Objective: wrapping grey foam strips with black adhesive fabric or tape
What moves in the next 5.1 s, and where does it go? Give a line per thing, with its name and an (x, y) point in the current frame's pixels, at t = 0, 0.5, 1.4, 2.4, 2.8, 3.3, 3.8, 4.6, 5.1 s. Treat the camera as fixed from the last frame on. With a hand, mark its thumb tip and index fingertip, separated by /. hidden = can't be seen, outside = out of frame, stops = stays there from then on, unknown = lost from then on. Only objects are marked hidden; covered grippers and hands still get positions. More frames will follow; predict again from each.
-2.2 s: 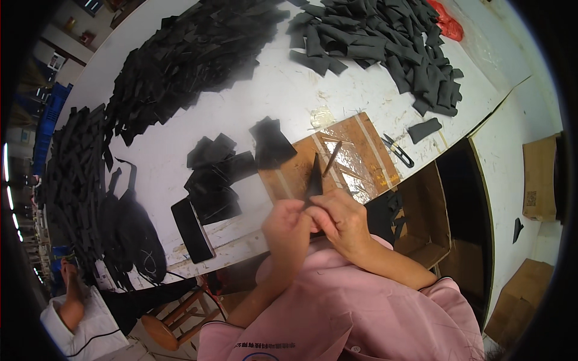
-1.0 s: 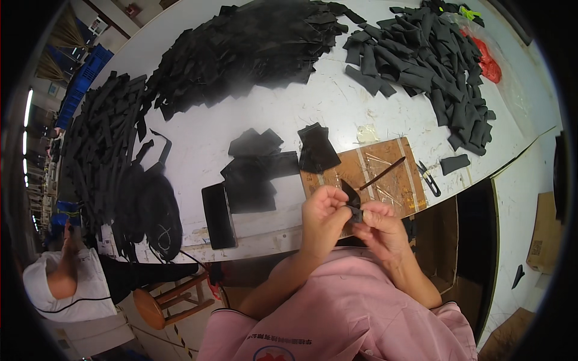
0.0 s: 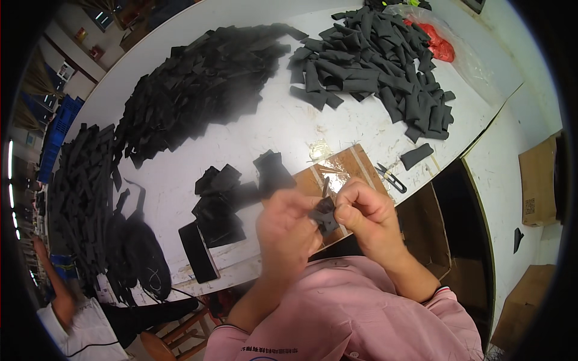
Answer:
dark grey fabric sleeve: (324, 217) (326, 187) (325, 189) (331, 192) (332, 153) hidden hidden hidden hidden
dark grey fabric sleeve: (275, 173) (275, 173) (275, 173) (275, 173) (278, 173) (274, 169) (298, 215) (309, 217) (309, 218)
left hand: (315, 213)/(304, 202) (292, 190)/(323, 166) (318, 192)/(320, 178) (331, 191)/(331, 177) (261, 164)/(262, 161) (249, 168)/(250, 171) (281, 220)/(280, 219) (304, 228)/(301, 227) (297, 233)/(294, 228)
right hand: (339, 213)/(341, 215) (332, 166)/(334, 181) (329, 181)/(330, 181) (326, 203)/(332, 198) (336, 161)/(339, 180) (308, 234)/(311, 237) (298, 215)/(300, 215) (320, 226)/(318, 219) (317, 235)/(320, 231)

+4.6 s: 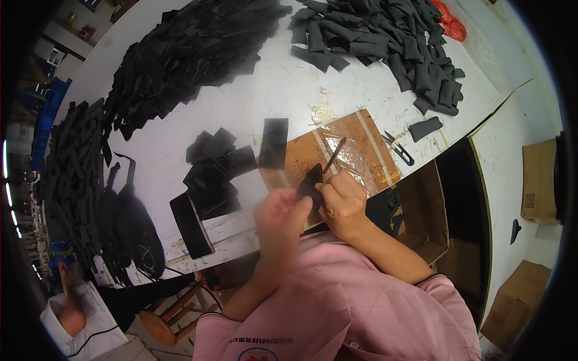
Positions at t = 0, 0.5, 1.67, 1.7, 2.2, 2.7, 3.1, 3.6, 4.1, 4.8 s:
dark grey fabric sleeve: (312, 187) (313, 187) (323, 201) (324, 199) (323, 200) (310, 175) (314, 181) (332, 191) (315, 196) (322, 158)
left hand: (307, 199)/(304, 198) (298, 204)/(295, 199) (314, 202)/(313, 202) (313, 202)/(314, 202) (316, 206)/(315, 201) (318, 206)/(310, 193) (310, 200)/(295, 180) (325, 198)/(322, 184) (300, 168)/(329, 141) (305, 158)/(317, 139)
right hand: (323, 196)/(322, 189) (321, 206)/(324, 202) (336, 206)/(334, 192) (337, 207)/(335, 193) (332, 211)/(334, 200) (330, 198)/(328, 196) (332, 184)/(334, 196) (344, 191)/(345, 192) (340, 147)/(339, 159) (331, 141)/(334, 161)

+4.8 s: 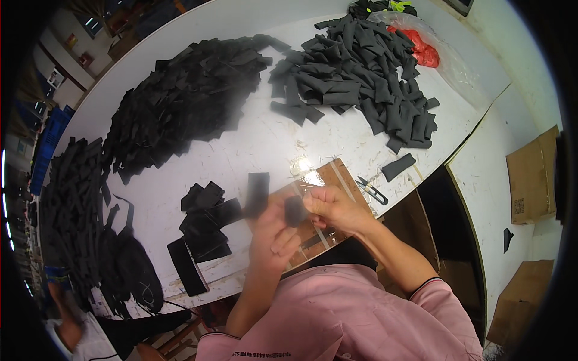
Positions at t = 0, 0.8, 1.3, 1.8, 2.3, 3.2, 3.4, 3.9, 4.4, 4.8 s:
dark grey fabric sleeve: (294, 211) (290, 218) (311, 210) (306, 210) (307, 210) (337, 46) hidden hidden hidden hidden
dark grey fabric sleeve: (257, 194) (257, 194) (257, 194) (257, 194) (257, 194) (256, 193) (249, 190) (259, 230) (284, 226) (287, 225)
left hand: (280, 212)/(290, 195) (286, 216)/(287, 209) (315, 215)/(314, 209) (315, 213)/(312, 206) (294, 212)/(295, 205) (252, 193)/(241, 186) (248, 196)/(242, 191) (271, 233)/(288, 222) (280, 243)/(290, 239) (298, 243)/(284, 237)
right hand: (301, 197)/(306, 212) (302, 225)/(309, 206) (305, 225)/(302, 214) (304, 222)/(305, 216) (301, 223)/(310, 217) (329, 157)/(321, 167) (298, 242)/(303, 247) (283, 239)/(281, 231) (291, 235)/(302, 231) (294, 241)/(305, 237)

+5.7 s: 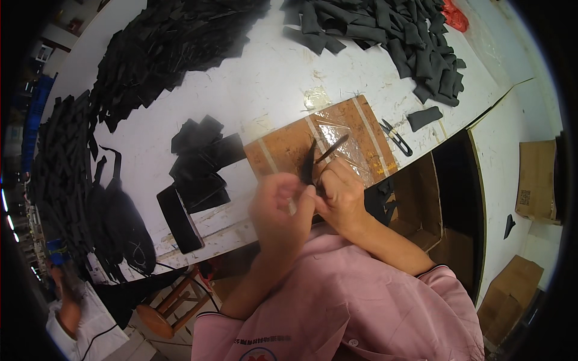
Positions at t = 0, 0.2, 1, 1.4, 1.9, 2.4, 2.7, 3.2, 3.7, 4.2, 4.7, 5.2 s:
dark grey fabric sleeve: (309, 167) (310, 167) (307, 175) (305, 176) (308, 189) (322, 221) (334, 196) (344, 191) (341, 152) (318, 156) (314, 164) (328, 155)
left hand: (304, 190)/(295, 182) (310, 191)/(297, 181) (296, 190)/(297, 185) (301, 190)/(302, 187) (303, 198)/(300, 177) (311, 230)/(318, 201) (324, 200)/(319, 188) (323, 173)/(345, 125) (315, 149)/(317, 121) (295, 145)/(306, 123) (297, 147)/(302, 129) (320, 153)/(315, 141)
right hand: (313, 191)/(323, 189) (312, 192)/(323, 188) (308, 199)/(316, 185) (313, 195)/(315, 190) (318, 187)/(317, 183) (328, 198)/(331, 205) (341, 186)/(340, 190) (368, 134)/(362, 154) (332, 125)/(329, 143) (324, 131)/(330, 148) (321, 137)/(320, 152) (339, 153)/(344, 138)

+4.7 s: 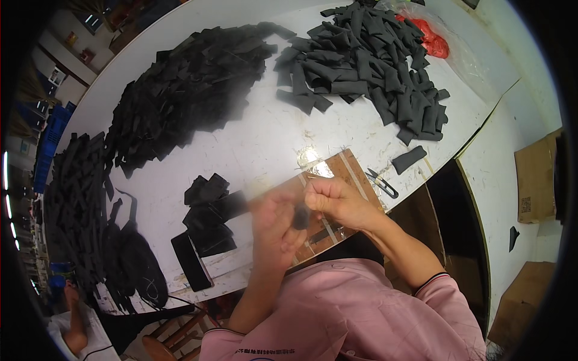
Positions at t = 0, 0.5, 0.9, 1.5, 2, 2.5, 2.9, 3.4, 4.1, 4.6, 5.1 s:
dark grey fabric sleeve: (301, 217) (308, 210) (305, 204) (307, 208) (318, 207) (314, 209) (313, 208) (294, 211) (373, 83) hidden hidden
dark grey fabric sleeve: hidden hidden hidden hidden hidden hidden hidden hidden hidden (193, 174) (284, 221)
left hand: (284, 206)/(289, 190) (299, 210)/(295, 202) (298, 203)/(295, 201) (322, 206)/(321, 196) (323, 212)/(320, 206) (313, 208)/(316, 202) (322, 213)/(320, 208) (269, 213)/(276, 204) (194, 193)/(186, 189) (187, 190)/(188, 188) (248, 248)/(244, 243)
right hand: (304, 196)/(305, 207) (315, 209)/(319, 197) (312, 216)/(326, 208) (317, 211)/(323, 206) (315, 219)/(319, 215) (312, 221)/(316, 215) (312, 220)/(316, 216) (312, 218)/(321, 211) (365, 117)/(345, 134) (299, 233)/(298, 247) (274, 218)/(275, 215)

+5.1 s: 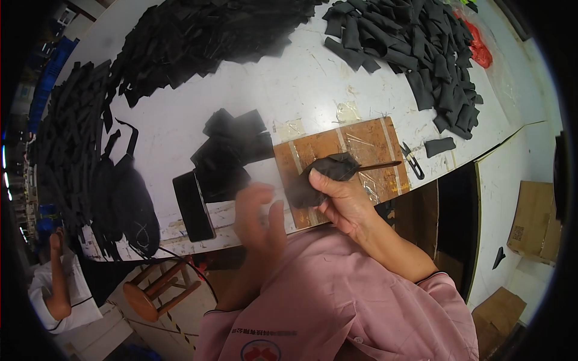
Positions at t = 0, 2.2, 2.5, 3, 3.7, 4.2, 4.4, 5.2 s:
dark grey fabric sleeve: (323, 177) (321, 208) (347, 221) (369, 161) (335, 159) (357, 163) (351, 164) (365, 167)
left hand: (276, 201)/(274, 195) (316, 213)/(312, 184) (342, 217)/(340, 194) (348, 154)/(365, 131) (324, 143)/(335, 131) (357, 172)/(360, 160) (345, 170)/(342, 163) (380, 169)/(383, 157)
right hand: (314, 172)/(312, 168) (328, 195)/(328, 203) (359, 204)/(359, 207) (387, 144)/(385, 165) (361, 146)/(354, 159) (378, 168)/(385, 157) (358, 183)/(372, 173) (354, 179)/(353, 168)

